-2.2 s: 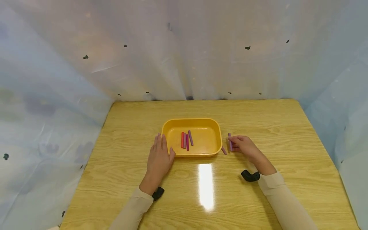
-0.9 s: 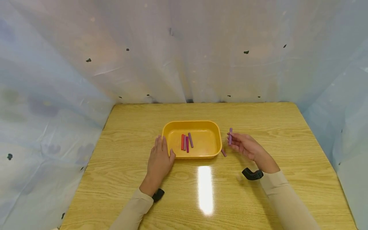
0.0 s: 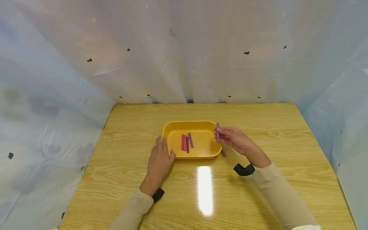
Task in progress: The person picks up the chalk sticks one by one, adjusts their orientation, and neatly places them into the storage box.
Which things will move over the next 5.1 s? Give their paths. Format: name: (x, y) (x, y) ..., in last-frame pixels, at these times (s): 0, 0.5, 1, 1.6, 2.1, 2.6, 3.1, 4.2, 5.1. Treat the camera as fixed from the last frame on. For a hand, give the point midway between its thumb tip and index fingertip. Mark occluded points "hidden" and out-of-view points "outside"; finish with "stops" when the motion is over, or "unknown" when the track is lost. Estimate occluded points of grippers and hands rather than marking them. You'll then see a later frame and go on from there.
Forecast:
light purple chalk stick: (218, 132) (210, 135) (202, 135) (199, 136) (196, 138) (196, 140) (196, 142) stops
right hand: (215, 131) (206, 133) (199, 133) (195, 134) (193, 137) (192, 138) (192, 140) stops

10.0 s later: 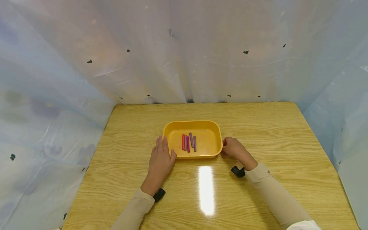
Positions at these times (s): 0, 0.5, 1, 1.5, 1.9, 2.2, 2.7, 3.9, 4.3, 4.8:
pink chalk stick: hidden hidden (226, 147) (229, 145) (231, 142) (232, 141) (233, 141) (233, 132) (224, 129) (211, 132)
right hand: (220, 148) (220, 149) (224, 148) (227, 143) (228, 139) (229, 139) (230, 139) (231, 130) (221, 127) (208, 130)

